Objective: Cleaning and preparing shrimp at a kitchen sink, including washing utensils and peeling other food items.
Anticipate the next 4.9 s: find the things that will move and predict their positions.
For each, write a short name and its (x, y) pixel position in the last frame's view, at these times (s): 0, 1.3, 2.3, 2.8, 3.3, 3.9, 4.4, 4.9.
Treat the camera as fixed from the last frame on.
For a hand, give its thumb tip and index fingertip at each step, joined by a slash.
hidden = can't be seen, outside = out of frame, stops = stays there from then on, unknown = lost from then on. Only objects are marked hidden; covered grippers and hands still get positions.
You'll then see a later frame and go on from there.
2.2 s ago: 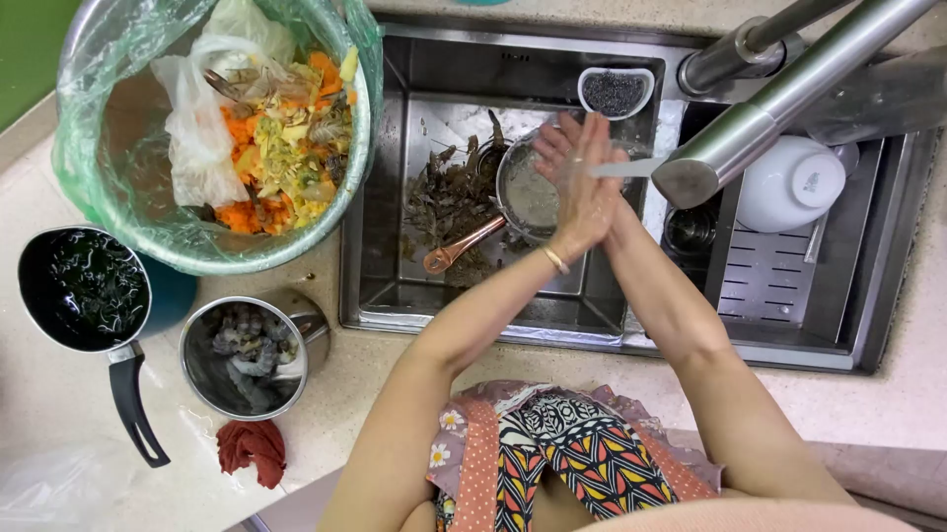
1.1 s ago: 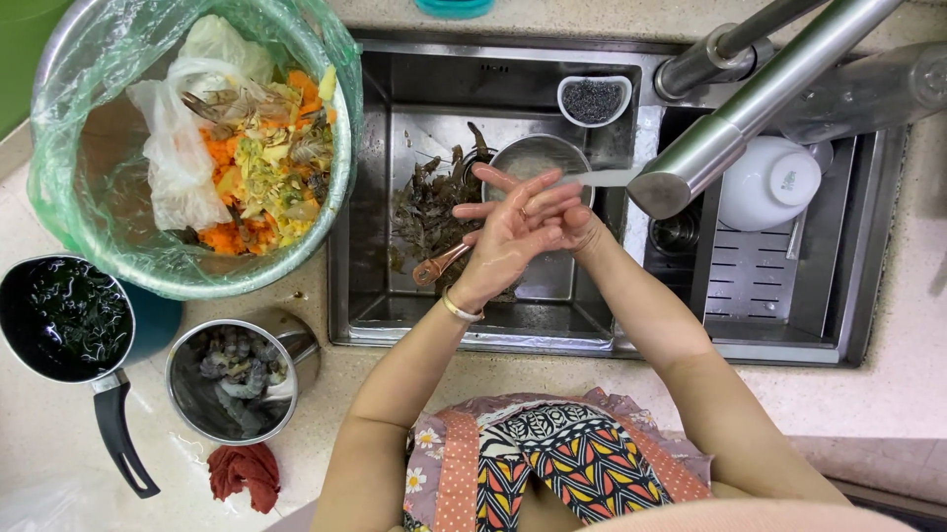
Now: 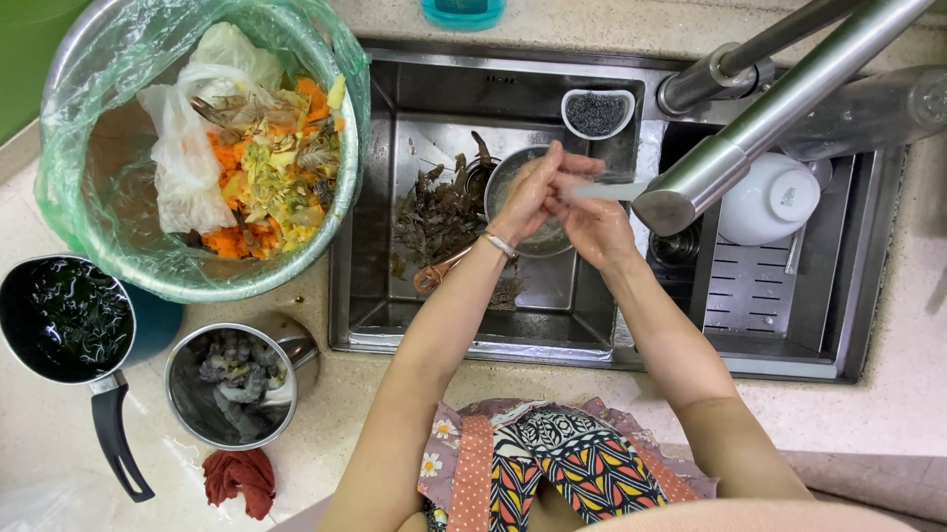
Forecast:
steel saucepan with copper handle: (534, 202) (538, 205) (535, 195) (535, 195) (535, 195) (535, 195) (535, 195) (558, 181)
large handful of shrimp shells: (440, 214) (440, 214) (421, 214) (427, 193) (191, 119) (245, 170) stops
left hand: (553, 144)/(591, 166) (508, 281)/(499, 269) (447, 219)/(418, 210) (453, 232)/(418, 176) (250, 166)/(102, 74) (468, 260)/(452, 227) (458, 272)/(457, 256) (487, 304)/(487, 291)
right hand: (574, 189)/(554, 172) (594, 164)/(609, 125) (423, 216)/(430, 206) (451, 172)/(448, 167) (189, 84)/(159, 28) (518, 255)/(514, 225) (495, 259)/(483, 243) (496, 295)/(513, 294)

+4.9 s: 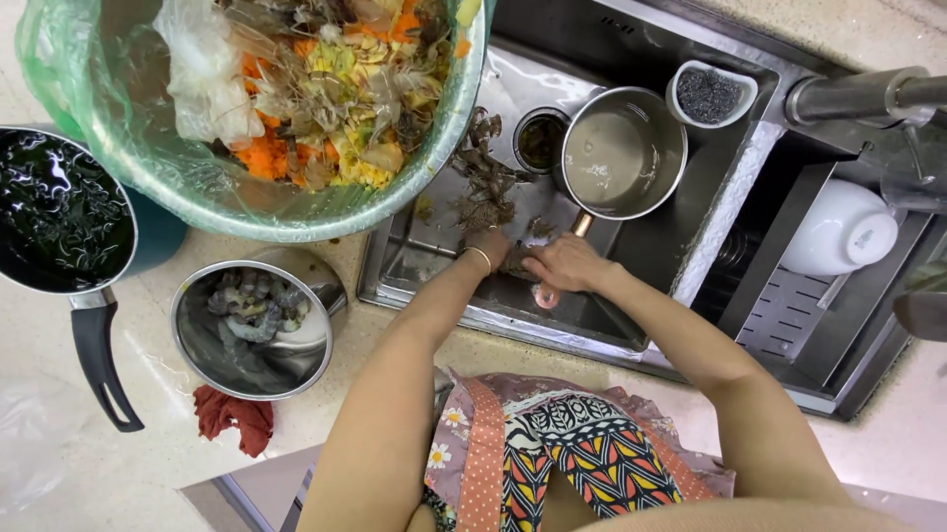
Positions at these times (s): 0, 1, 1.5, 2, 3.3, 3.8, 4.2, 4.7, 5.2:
steel saucepan with copper handle: (621, 154) (664, 163) stops
small handful of shrimp shells: (484, 174) (484, 174) (484, 174) (484, 174) (484, 174) (558, 127) (560, 133) (621, 160) (314, 57)
brown mesh scrubbing cloth: (518, 260) (549, 259) (520, 230) (355, 307) (513, 250) stops
left hand: (497, 261)/(499, 247) (520, 281)/(503, 237) (478, 320)/(471, 293) (376, 368)/(353, 344) (516, 221)/(495, 183) (533, 161)/(513, 124) (538, 164)/(536, 119) (592, 209)/(604, 121) (459, 164)/(419, 110)
right hand: (526, 266)/(541, 266) (576, 265)/(559, 242) (537, 220)/(525, 208) (365, 324)/(360, 292) (517, 234)/(510, 203) (553, 153)/(591, 106) (556, 164)/(550, 133) (616, 215)/(623, 151) (590, 145)/(576, 100)

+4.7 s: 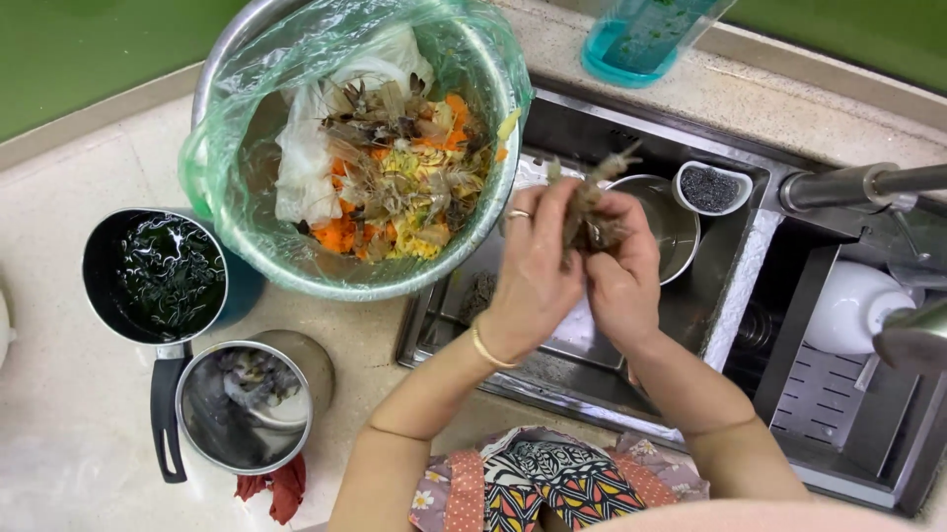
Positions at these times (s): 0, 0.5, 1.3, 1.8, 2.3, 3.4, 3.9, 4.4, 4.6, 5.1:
steel saucepan with copper handle: (656, 229) (656, 229) (635, 251) (623, 245) (519, 280) (502, 273) stops
small handful of shrimp shells: (587, 211) (349, 127) (349, 127) (349, 127) (349, 127) hidden hidden hidden hidden hidden
metal drain strainer basket: (567, 222) (567, 222) (567, 222) (567, 222) (567, 222) (567, 222) (567, 222) (577, 207) stops
left hand: (566, 252)/(567, 178) (451, 207)/(418, 162) (546, 274)/(549, 235) (625, 325)/(609, 327) (504, 356)/(488, 361) (493, 361)/(477, 363) (498, 358)/(477, 360) (493, 352)/(470, 355) stops
right hand: (588, 259)/(589, 204) (575, 206)/(561, 168) (625, 259)/(623, 230) (601, 224)/(599, 195) (548, 187)/(536, 165) (592, 213)/(620, 188) (567, 248)/(567, 226) (555, 240)/(555, 230) (548, 242)/(556, 236) (554, 230)/(569, 227)

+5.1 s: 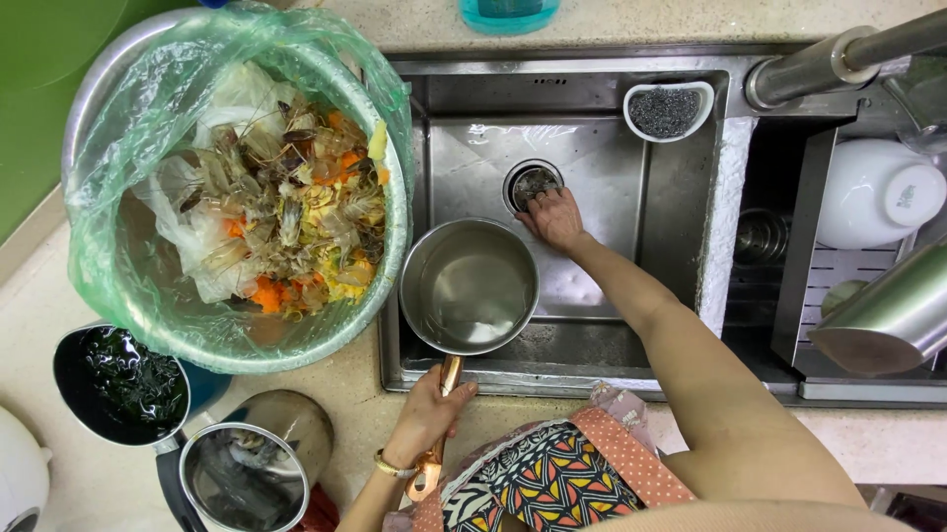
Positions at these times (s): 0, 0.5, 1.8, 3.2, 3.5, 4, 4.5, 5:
steel saucepan with copper handle: (469, 287) (457, 289) (509, 302) (440, 286) (453, 267) (532, 197) (544, 210) (544, 210)
metal drain strainer basket: (533, 186) (522, 185) (195, 214) (509, 134) (474, 172) stops
left hand: (476, 386)/(458, 391) (470, 386)/(454, 388) (518, 347)/(500, 343) (461, 380)/(446, 372) (466, 370)/(455, 362) (483, 266)/(482, 248) (572, 178)/(570, 165) (547, 134)/(587, 140)
right hand: (518, 215)/(533, 205) (523, 219)/(523, 213) (184, 97)/(223, 168) (525, 173)/(542, 129) (541, 178)/(536, 145) (647, 161)/(629, 145) (548, 167)/(529, 160) (566, 147)/(545, 149)

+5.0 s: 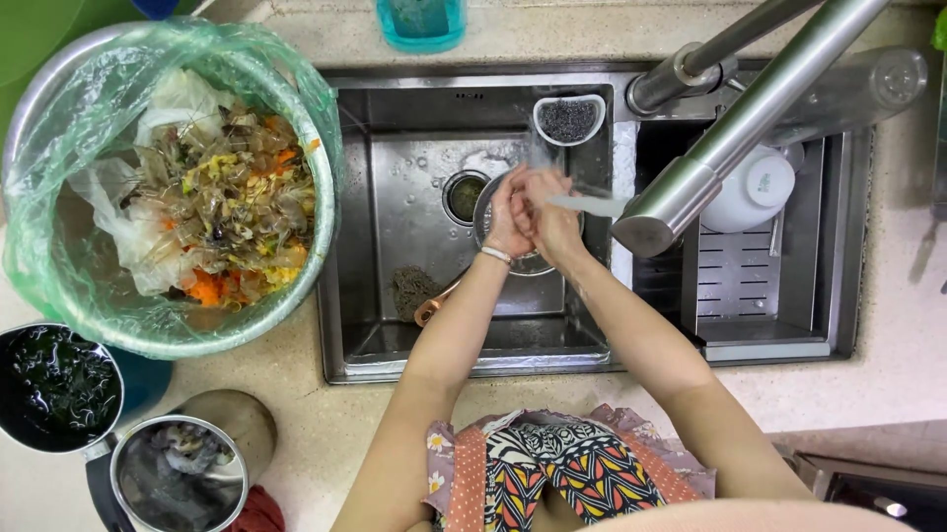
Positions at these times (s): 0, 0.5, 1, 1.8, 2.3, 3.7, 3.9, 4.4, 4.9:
left hand: (527, 167)/(561, 173) (536, 150)/(536, 138) (459, 204)/(458, 176) (520, 171)/(542, 177) (531, 144)/(524, 129) (504, 152)/(546, 158) (526, 150)/(544, 139) (501, 120)/(492, 148) outside
right hand: (544, 175)/(526, 179) (547, 162)/(544, 140) (516, 180)/(508, 170) (531, 210)/(515, 200) (512, 174)/(502, 169) (541, 136)/(504, 160) (527, 155)/(540, 116) (526, 182)/(502, 191) outside

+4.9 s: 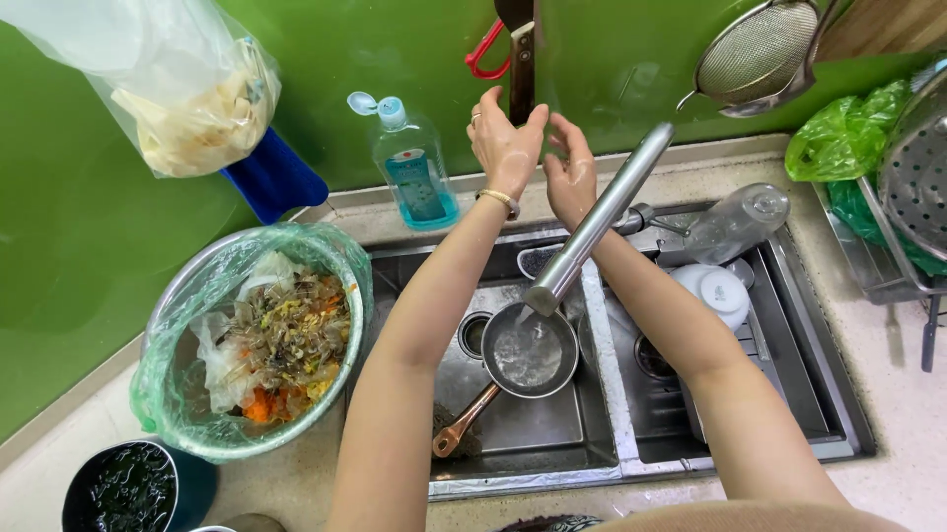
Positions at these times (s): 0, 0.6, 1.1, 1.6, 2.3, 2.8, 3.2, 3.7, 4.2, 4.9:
red-handled kitchen scissors: (490, 47) outside outside (522, 243) (507, 311) (531, 346) (543, 330) (537, 317) (503, 318) (514, 318)
wooden-handled knife: (519, 47) (452, 28) (445, 15) (485, 14) hidden hidden hidden hidden hidden hidden
thin metal faucet lever: (669, 226) (669, 226) (669, 226) (669, 226) (669, 226) (669, 218) (670, 213) (670, 208) (641, 181) (641, 181)
left hand: (541, 109)/(501, 85) (474, 127)/(467, 113) (460, 122)/(452, 115) (493, 109)/(491, 105) (503, 292)/(503, 307) (515, 301)/(524, 305) (539, 286)/(547, 290) (524, 279)/(539, 289) (499, 296)/(502, 297) (509, 296)/(515, 296)
right hand: (545, 156)/(552, 120) (496, 50)/(498, 35) (523, 53)/(510, 31) (543, 291)/(538, 288) (535, 270)/(533, 256) (486, 283)/(475, 286) (573, 263)/(576, 260) (668, 218)/(676, 206) (743, 250)/(739, 250) (731, 245)/(718, 256)

